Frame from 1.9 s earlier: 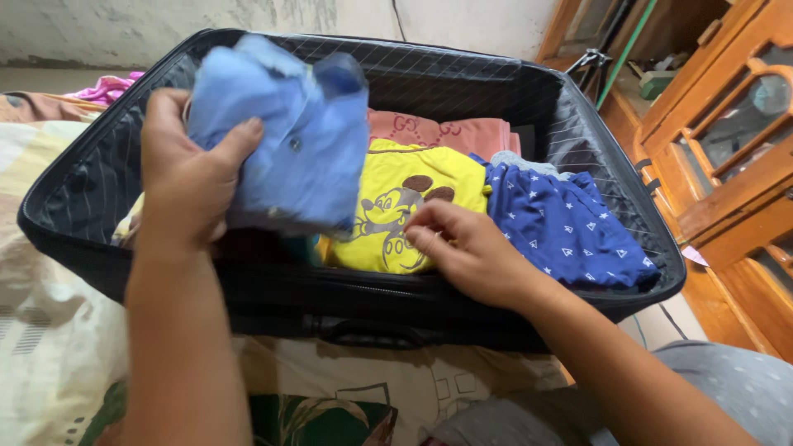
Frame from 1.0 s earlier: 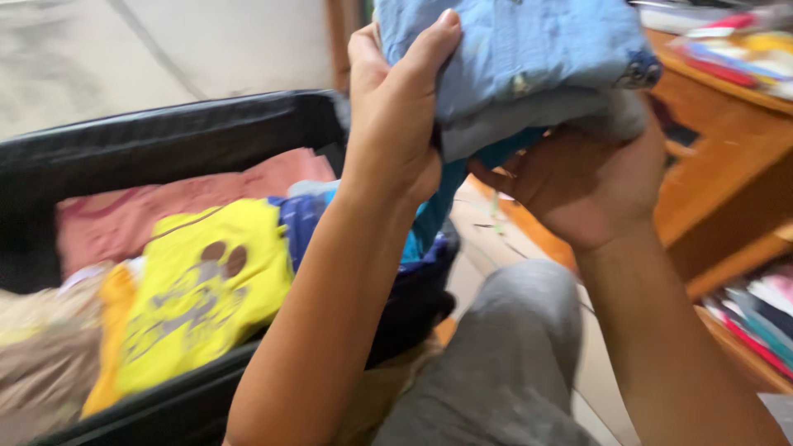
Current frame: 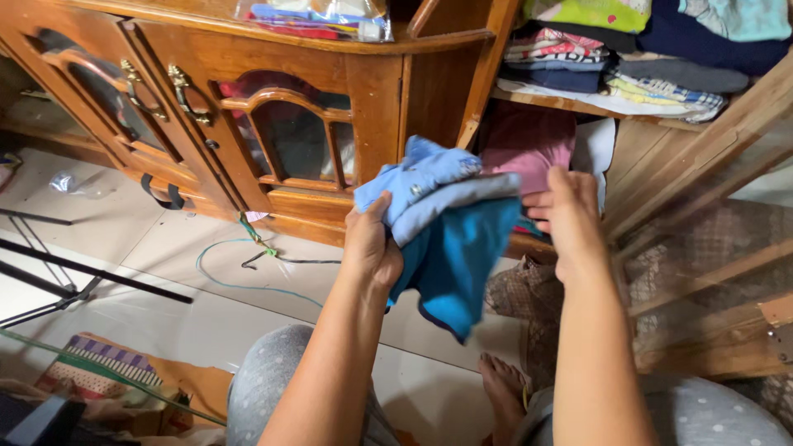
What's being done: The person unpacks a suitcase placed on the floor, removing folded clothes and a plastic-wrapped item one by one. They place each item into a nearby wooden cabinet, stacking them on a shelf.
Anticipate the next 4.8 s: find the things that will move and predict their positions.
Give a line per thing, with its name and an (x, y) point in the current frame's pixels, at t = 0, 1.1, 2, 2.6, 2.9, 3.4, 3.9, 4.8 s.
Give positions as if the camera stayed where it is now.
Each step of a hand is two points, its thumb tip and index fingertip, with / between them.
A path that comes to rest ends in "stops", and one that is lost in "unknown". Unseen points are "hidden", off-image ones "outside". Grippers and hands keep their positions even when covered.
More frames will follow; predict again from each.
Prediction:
stack of folded blue shirts: (444, 217) (467, 218) (447, 214) (420, 232) (410, 227) (406, 239) (431, 195) (565, 127)
left hand: (388, 190)/(392, 171) (413, 205)/(401, 201) (421, 202)/(436, 186) (466, 230)/(430, 191) (441, 235)/(423, 225) (471, 257)/(458, 234) (369, 189)/(422, 179) (493, 121)/(524, 112)
right hand: (553, 170)/(540, 181) (501, 219)/(476, 216) (464, 265)/(477, 187) (468, 208)/(452, 209) (463, 212)/(448, 218) (456, 216)/(440, 225) (448, 278)/(429, 223) (638, 154)/(616, 123)

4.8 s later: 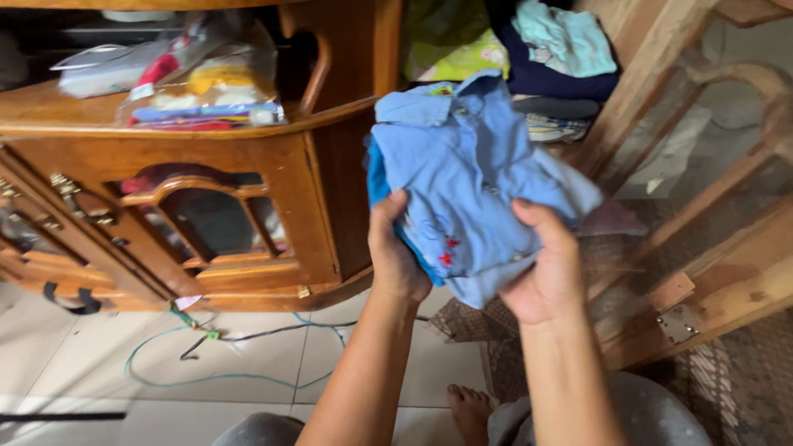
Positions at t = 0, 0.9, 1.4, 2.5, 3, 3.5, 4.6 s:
stack of folded blue shirts: (461, 186) (489, 42) (429, 27) (431, 57) (472, 62) (436, 53) (436, 53)
yellow Mickey Mouse shirt: (204, 260) (414, 72) hidden hidden hidden hidden hidden
left hand: (396, 193)/(425, 176) (404, 29)/(445, 6) (397, 67)/(432, 57) (399, 70)/(445, 49) (394, 86)/(429, 84) (382, 112)/(396, 108) unknown
right hand: (519, 204)/(501, 176) (530, 33)/(518, 18) outside unknown

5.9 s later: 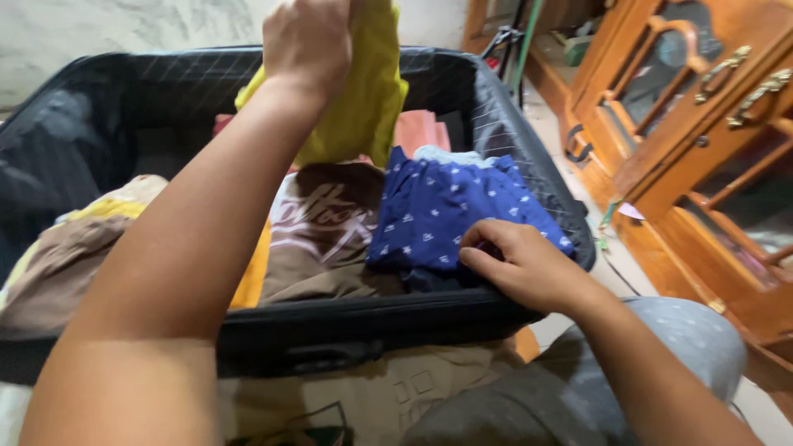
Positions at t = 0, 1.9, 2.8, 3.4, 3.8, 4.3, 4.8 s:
left hand: (334, 14)/(342, 6) outside outside outside outside outside outside
right hand: (466, 257)/(467, 250) outside outside outside outside outside outside

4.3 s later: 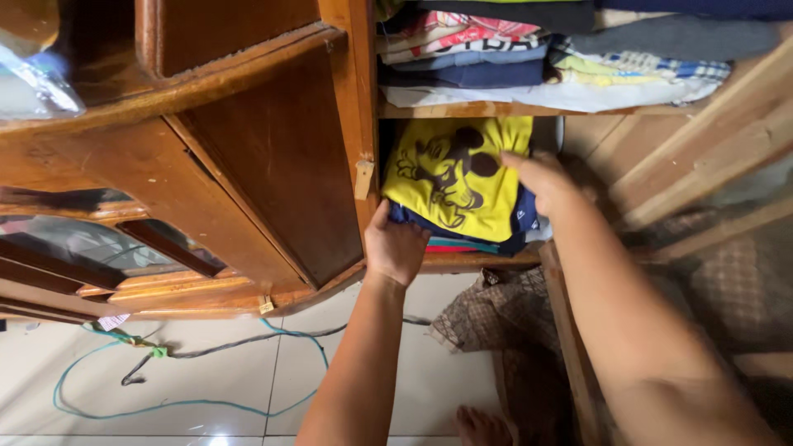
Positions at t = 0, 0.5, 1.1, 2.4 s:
navy star-patterned shorts: (514, 223) (399, 215) (520, 203) (520, 203)
left hand: (385, 193)/(413, 178) (416, 197)/(408, 195) (409, 229)/(391, 232) unknown
right hand: (504, 151)/(507, 147) (475, 131)/(503, 110) (423, 199)/(449, 164) unknown

